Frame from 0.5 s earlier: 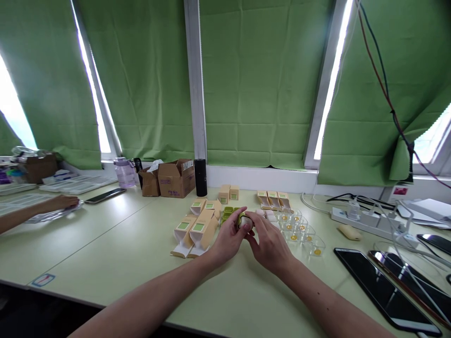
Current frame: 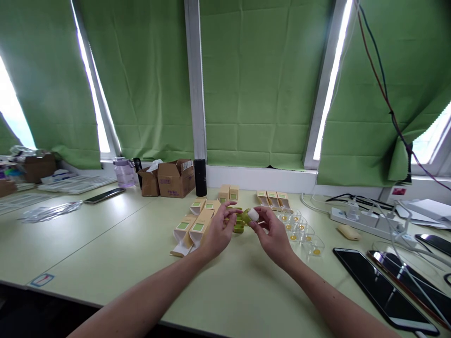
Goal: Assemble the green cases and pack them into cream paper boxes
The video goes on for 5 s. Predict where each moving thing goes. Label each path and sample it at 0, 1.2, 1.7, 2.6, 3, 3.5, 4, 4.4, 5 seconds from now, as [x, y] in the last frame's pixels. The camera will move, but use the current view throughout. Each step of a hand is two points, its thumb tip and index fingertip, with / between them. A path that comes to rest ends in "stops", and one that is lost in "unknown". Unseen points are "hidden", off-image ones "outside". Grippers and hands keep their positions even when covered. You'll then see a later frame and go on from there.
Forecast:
green case with gold loop: [247, 217] [245, 216] [237, 208] [235, 206] [229, 204] [232, 205] [232, 205] [235, 211] [240, 213]
small white insert block: [253, 215] hidden [241, 212] [238, 209] [233, 206] [236, 209] [237, 210] [238, 214] [243, 219]
clear plastic cover with gold sticker: [316, 247] [316, 247] [306, 241] [291, 232] [253, 216] [252, 224] [252, 226] [250, 225] [247, 225]
left hand: [237, 213]/[236, 205] [248, 224]/[246, 216] [238, 211]/[241, 216] [234, 207]/[236, 212] [231, 205]/[232, 207] [234, 207]/[234, 209] [237, 209]/[236, 210] [239, 212]/[238, 211] [245, 217]/[241, 213]
right hand: [250, 221]/[253, 214] [260, 208]/[252, 228] [278, 216]/[275, 221] [301, 234]/[297, 236] [255, 222]/[256, 209] [258, 219]/[252, 214] [248, 235]/[250, 219] [252, 236]/[250, 219] [245, 233]/[251, 224]

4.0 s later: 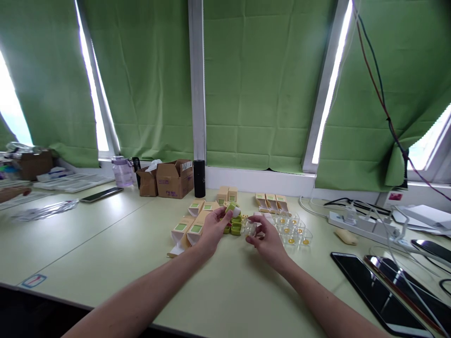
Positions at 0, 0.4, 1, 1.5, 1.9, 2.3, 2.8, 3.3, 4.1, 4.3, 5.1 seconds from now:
green case with gold loop: [231, 207] [234, 213] [239, 215] [241, 218] [242, 221] [242, 221] [243, 223] [247, 218] [250, 219] [250, 219] [243, 221]
small white insert block: [235, 212] [237, 217] [242, 222] hidden hidden hidden hidden hidden hidden hidden hidden
left hand: [236, 211]/[235, 212] [238, 215]/[236, 213] [244, 220]/[240, 215] [245, 222]/[243, 217] [245, 225]/[242, 218] [246, 225]/[242, 217] [245, 226]/[241, 216] [246, 230]/[242, 215] [244, 231]/[244, 215] [244, 229]/[244, 215] [249, 230]/[244, 214]
right hand: [246, 237]/[249, 221] [251, 239]/[249, 221] [244, 236]/[249, 227] [244, 234]/[249, 226] [242, 236]/[247, 225] [243, 236]/[247, 225] [243, 236]/[248, 225] [250, 226]/[254, 215] [259, 219]/[254, 216] [259, 219]/[254, 217] [251, 228]/[255, 214]

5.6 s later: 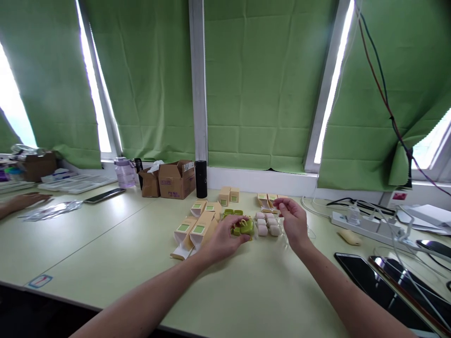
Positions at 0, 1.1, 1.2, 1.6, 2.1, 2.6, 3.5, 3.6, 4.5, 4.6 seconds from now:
green case with gold loop: [246, 226] [251, 245] stops
clear plastic cover with gold sticker: [247, 235] [252, 255] stops
cream paper box: [263, 201] [259, 194] [256, 192] [237, 195] [234, 201] [247, 221] [249, 225] [247, 222] [246, 207] [247, 207]
left hand: [248, 238]/[248, 221] [256, 260]/[255, 241] [255, 244]/[253, 232] [230, 201]/[237, 208] [234, 207]/[232, 205] [238, 222]/[239, 213] [241, 227]/[242, 217] [241, 227]/[241, 213] [240, 214]/[234, 202] [241, 214]/[235, 203]
right hand: [280, 203]/[272, 203] [264, 201]/[260, 205] [263, 198]/[258, 200] [255, 221]/[243, 215] [258, 233]/[251, 230] [262, 230]/[261, 210] [263, 230]/[261, 212] [263, 230]/[263, 214] [259, 229]/[252, 212] [258, 229]/[251, 213]

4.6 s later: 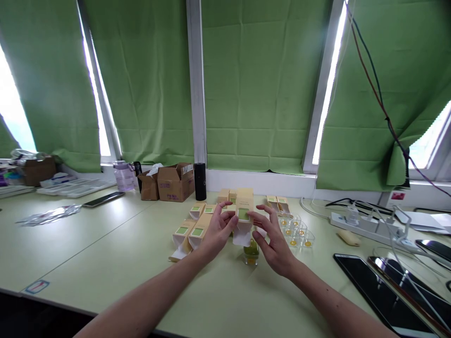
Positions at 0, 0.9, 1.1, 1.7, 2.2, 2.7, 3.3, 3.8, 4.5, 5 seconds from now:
cream paper box: [244, 209] [246, 216] [246, 217] [248, 218] [249, 217] [249, 216] [246, 214] [245, 214] [244, 213] [244, 211]
left hand: [238, 216]/[233, 205] [241, 227]/[242, 212] [241, 225]/[242, 213] [243, 227]/[245, 216] [247, 233]/[247, 211] [252, 243]/[245, 208] [244, 229]/[241, 210] [244, 228]/[240, 211] [244, 224]/[239, 216] [240, 222]/[241, 210]

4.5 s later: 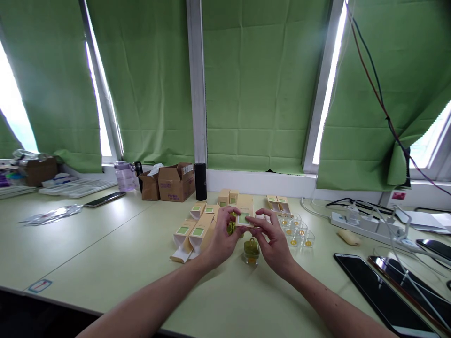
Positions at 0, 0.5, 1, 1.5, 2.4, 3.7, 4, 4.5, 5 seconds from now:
green case with gold loop: [251, 248] [251, 248] [251, 248] [250, 247] [260, 237] [259, 237] [259, 238] [268, 209] [254, 220]
clear plastic cover with gold sticker: [251, 259] [251, 259] [251, 259] [251, 259] [259, 248] [260, 248] [259, 248] [261, 212] [246, 222]
cream paper box: [244, 213] [244, 210] [239, 205] [229, 210] [245, 243] [243, 243] [243, 242] [244, 244] [247, 248]
left hand: [244, 224]/[239, 215] [240, 222]/[242, 210] [235, 217]/[232, 203] [237, 216]/[226, 206] [245, 240]/[243, 222] [232, 237]/[238, 213] [231, 238]/[239, 213] [232, 239]/[239, 213] [236, 240]/[245, 215]
right hand: [254, 227]/[246, 220] [252, 228]/[246, 216] [250, 238]/[242, 218] [252, 248]/[246, 238] [261, 245]/[256, 234] [262, 246]/[256, 230] [264, 247]/[257, 233] [268, 216]/[272, 205] [257, 228]/[261, 212]

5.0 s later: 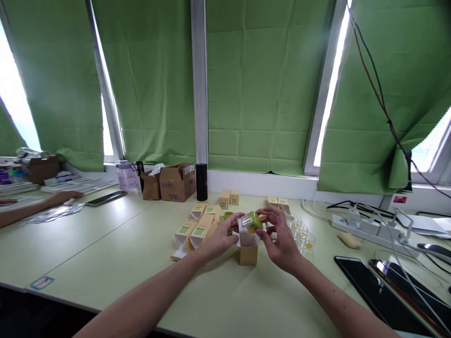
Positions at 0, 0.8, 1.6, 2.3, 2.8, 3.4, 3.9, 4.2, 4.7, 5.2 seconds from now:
green case with gold loop: [256, 221] [252, 231] [247, 241] [247, 244] [249, 243] [249, 243] [249, 243] [249, 243] [249, 243] hidden
clear plastic cover with gold sticker: [247, 223] [247, 238] hidden hidden hidden hidden hidden hidden hidden hidden
left hand: [237, 241]/[246, 216] [236, 242]/[246, 217] [236, 242]/[247, 218] [237, 242]/[248, 217] [237, 235]/[246, 217] [243, 239]/[249, 218] stops
right hand: [258, 229]/[263, 213] [258, 241]/[254, 226] [253, 238]/[252, 241] [253, 238]/[250, 244] [264, 223]/[259, 225] [261, 231]/[259, 223] [261, 234]/[260, 224] [261, 235]/[259, 223] [254, 235]/[256, 225] [251, 238]/[255, 223]

